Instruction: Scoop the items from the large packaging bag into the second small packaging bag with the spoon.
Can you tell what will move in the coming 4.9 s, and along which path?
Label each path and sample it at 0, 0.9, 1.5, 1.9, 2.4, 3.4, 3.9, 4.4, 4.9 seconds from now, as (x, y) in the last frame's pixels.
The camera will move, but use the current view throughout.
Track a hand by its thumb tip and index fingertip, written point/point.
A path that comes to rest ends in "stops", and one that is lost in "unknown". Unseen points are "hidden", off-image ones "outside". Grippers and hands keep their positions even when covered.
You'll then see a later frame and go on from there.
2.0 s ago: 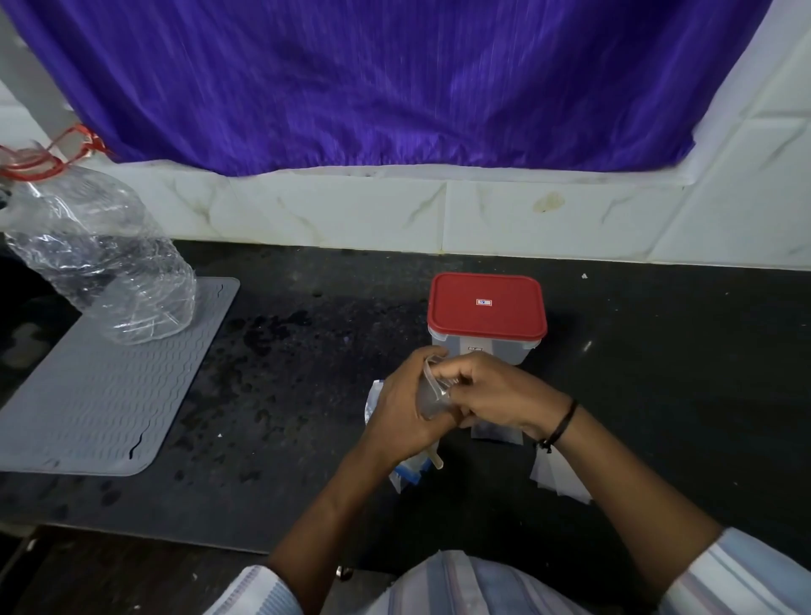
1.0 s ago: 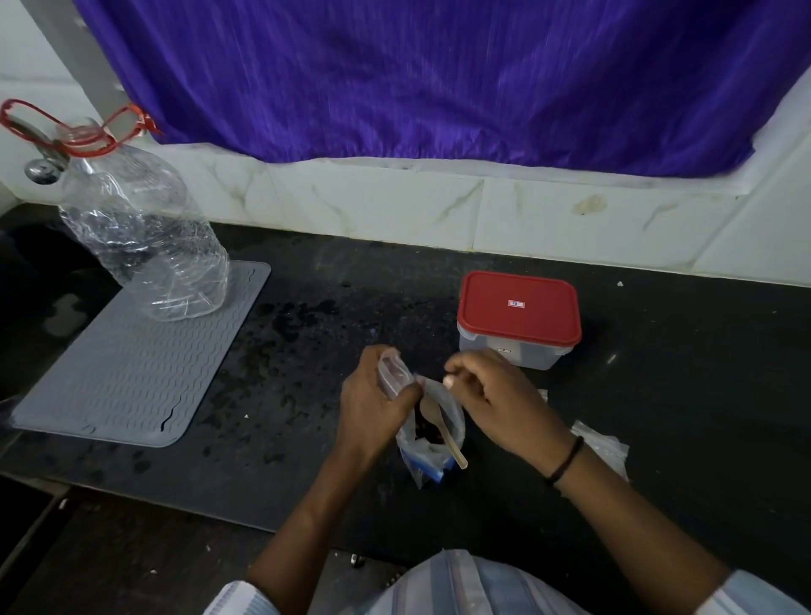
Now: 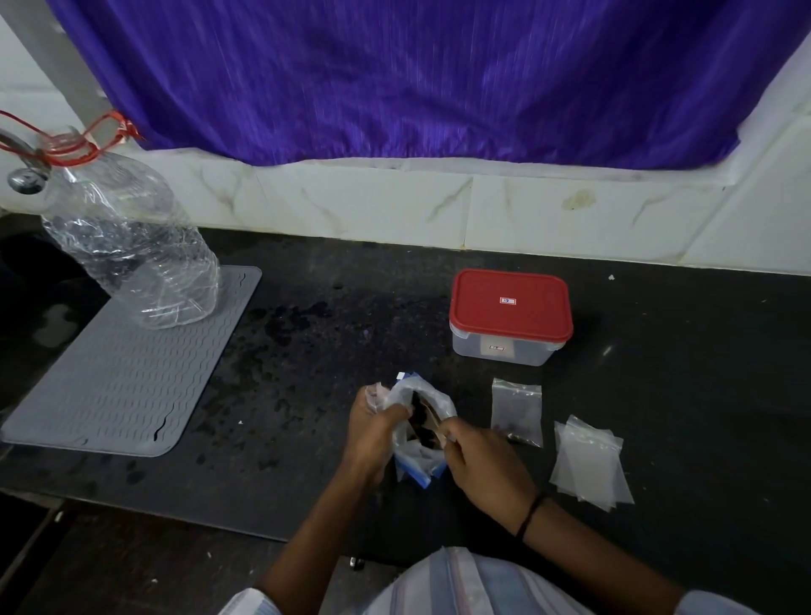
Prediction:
small wooden spoon: (435, 429) (443, 393) (399, 409) (436, 415) (435, 424) (417, 401) (425, 393) (437, 424) (448, 419)
left hand: (405, 416)/(396, 397) (405, 409)/(386, 385) (414, 411)/(396, 388) (392, 393)/(368, 386) (401, 406)/(393, 392) (406, 412)/(384, 385) (400, 401)/(374, 389) (402, 411)/(393, 403) (404, 412)/(397, 397)
right hand: (442, 439)/(436, 435) (484, 401)/(466, 397) (433, 417)/(423, 415) (453, 410)/(453, 418) (444, 420)/(440, 423) (453, 396)/(438, 401) (456, 396)/(448, 395) (449, 429)/(452, 433) (466, 417)/(456, 418)

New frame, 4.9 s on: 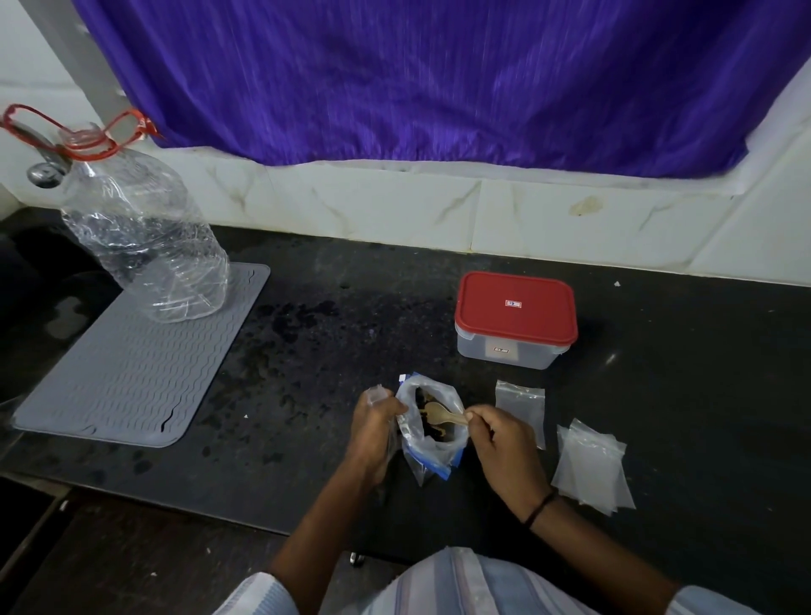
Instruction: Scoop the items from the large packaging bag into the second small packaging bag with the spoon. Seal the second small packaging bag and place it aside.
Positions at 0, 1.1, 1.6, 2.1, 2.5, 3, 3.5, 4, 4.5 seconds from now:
small wooden spoon: (451, 417) (429, 397) (440, 385) (449, 398) (456, 409) (465, 423) stops
small clear zip bag: (380, 402) (387, 403) (380, 398) (408, 383) (485, 378) (532, 401) (533, 410) (525, 411) (524, 405)
left hand: (408, 410)/(401, 396) (409, 410)/(391, 388) (403, 404)/(386, 383) (440, 387)/(400, 358) (500, 398)/(469, 339) (512, 366)/(512, 384) (517, 370)/(507, 386) (505, 378)/(488, 378) (568, 402)/(561, 403)
right hand: (470, 417)/(459, 418) (463, 393)/(449, 395) (469, 397)/(464, 393) (446, 412)/(442, 389) (507, 367)/(495, 373) (541, 368)/(541, 358) (543, 382)/(538, 388) (534, 388)/(537, 389) (615, 441)/(623, 435)

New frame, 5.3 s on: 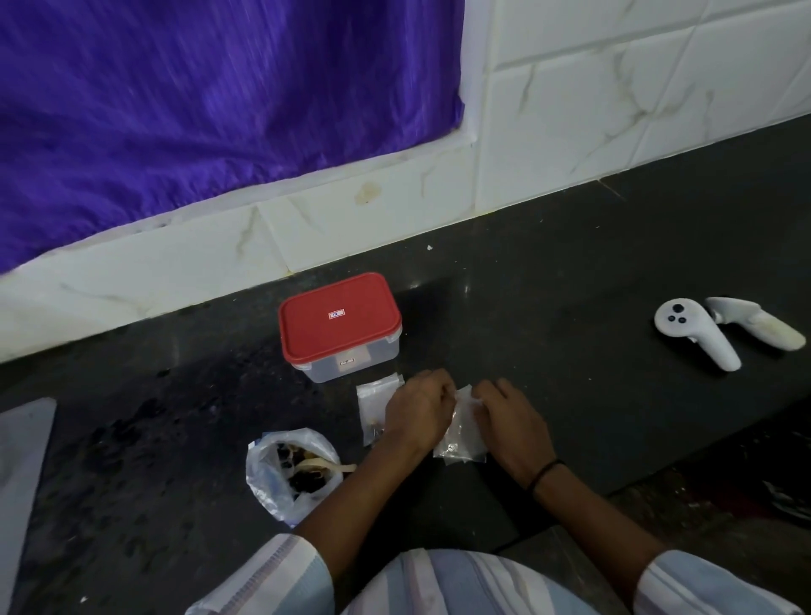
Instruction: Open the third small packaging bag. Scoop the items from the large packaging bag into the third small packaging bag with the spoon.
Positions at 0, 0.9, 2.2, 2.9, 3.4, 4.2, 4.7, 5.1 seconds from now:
small wooden spoon: (327, 467) (327, 467) (327, 467) (320, 473) (314, 473) (319, 463) (276, 463) (248, 471)
small clear zip bag: (463, 426) (351, 419) (283, 470) (220, 479) (243, 483) (222, 497) (259, 476) (255, 474)
left hand: (448, 391)/(450, 393) (386, 413)/(365, 371) (318, 461)/(287, 433) (250, 467)/(224, 469) (274, 483)/(257, 470) (256, 479)/(228, 486) (283, 467)/(257, 458) (277, 462)/(252, 460)
right hand: (478, 405)/(479, 408) (361, 394)/(332, 404) (293, 457)/(292, 476) (321, 488)/(327, 447) (333, 478)/(327, 477) (354, 447)/(334, 456) (314, 443)/(289, 454) (293, 460)/(270, 457)

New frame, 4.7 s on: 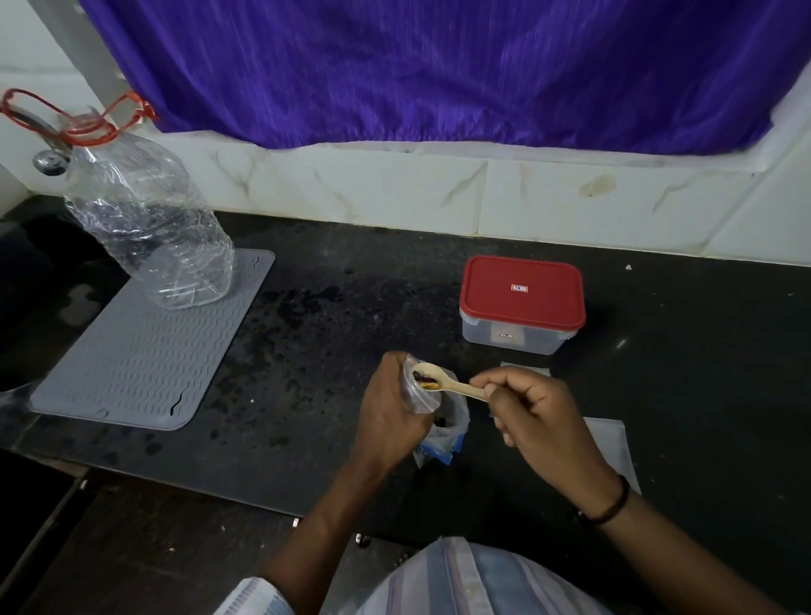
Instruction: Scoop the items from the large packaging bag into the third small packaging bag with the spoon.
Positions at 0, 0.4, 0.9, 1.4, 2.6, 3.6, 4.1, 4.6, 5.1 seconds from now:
small wooden spoon: (452, 385) (432, 378) (452, 413) (453, 412) (458, 379) (418, 387) (434, 402) (444, 407) (453, 407)
small clear zip bag: (419, 388) (417, 384) (387, 381) (389, 385) (407, 382) (407, 386) (379, 383) stops
left hand: (434, 393)/(422, 373) (432, 386)/(417, 373) (413, 384)/(388, 383) (418, 410)/(416, 404) (421, 394)/(407, 373) (428, 394)/(411, 375) (402, 378)/(376, 386) (411, 400)/(394, 383) (414, 405)/(399, 382)
right hand: (488, 387)/(468, 384) (473, 390)/(451, 378) (470, 431)/(466, 429) (468, 416)/(459, 416) (501, 380)/(486, 380) (455, 405)/(437, 393) (454, 405)/(457, 418) (457, 435)/(460, 433) (474, 407)/(462, 415)

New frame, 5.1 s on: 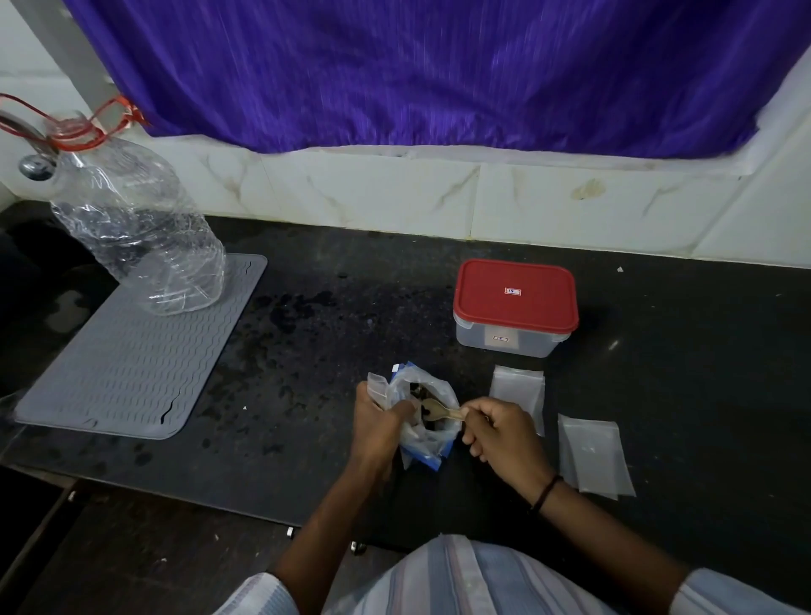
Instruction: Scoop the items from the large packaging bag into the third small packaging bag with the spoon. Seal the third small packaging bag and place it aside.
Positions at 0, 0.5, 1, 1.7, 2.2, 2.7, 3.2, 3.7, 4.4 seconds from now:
small wooden spoon: (447, 412) (447, 417) (450, 412) (429, 386) (402, 392) (412, 377) (422, 419) (459, 428) (459, 428)
small clear zip bag: (379, 392) (378, 395) (381, 397) (377, 399) (383, 390) (371, 391) (368, 395) (448, 383) (582, 396)
left hand: (408, 410)/(394, 387) (405, 414)/(391, 391) (404, 405)/(382, 390) (403, 397)/(392, 378) (414, 399)/(400, 383) (404, 391)/(390, 376) (407, 392)/(377, 374) (468, 385)/(425, 352) (486, 353)/(494, 374)
right hand: (469, 411)/(457, 419) (471, 416)/(459, 420) (483, 412)/(471, 416) (468, 379)/(454, 384) (431, 414)/(419, 407) (451, 397)/(441, 386) (431, 435)/(424, 422) (460, 382)/(456, 387) (532, 368)/(521, 362)

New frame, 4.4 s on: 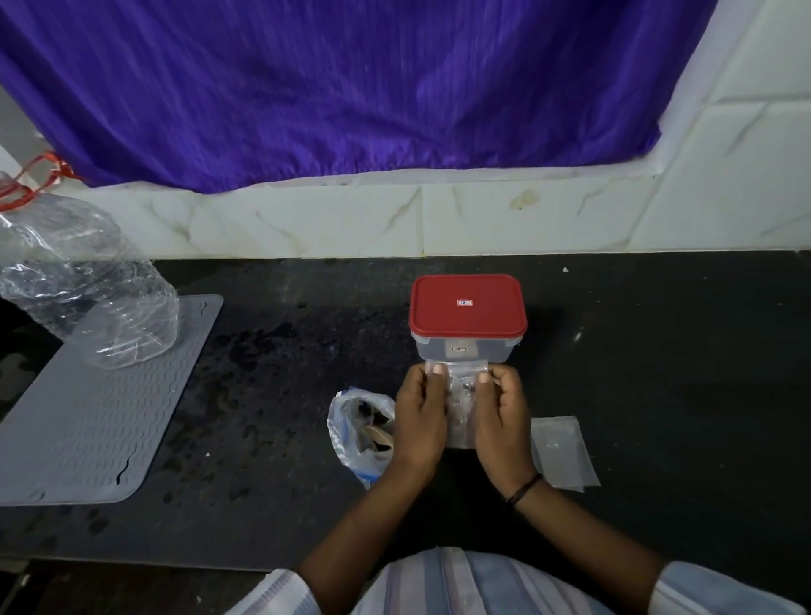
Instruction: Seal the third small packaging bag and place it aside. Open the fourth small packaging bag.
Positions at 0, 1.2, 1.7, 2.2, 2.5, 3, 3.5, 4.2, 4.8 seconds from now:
small clear zip bag: (461, 402) (483, 408) stops
small clear zip bag: (561, 451) (561, 451) (561, 451) (561, 451) (561, 451) (566, 428) (500, 386) (449, 396) (413, 398)
left hand: (439, 366)/(450, 385) (460, 373)/(462, 391) (454, 377)/(454, 389) (506, 383)/(506, 387) (544, 428)/(543, 420) (545, 397)/(551, 394) (497, 366)/(503, 379) (426, 381)/(429, 398) (434, 429)/(422, 357)
right hand: (483, 375)/(473, 370) (491, 376)/(483, 383) (497, 382)/(495, 385) (555, 399)/(556, 393) (571, 439)/(582, 432) (579, 414)/(575, 412) (500, 377)/(505, 372) (467, 384)/(468, 386) (418, 403)/(401, 390)

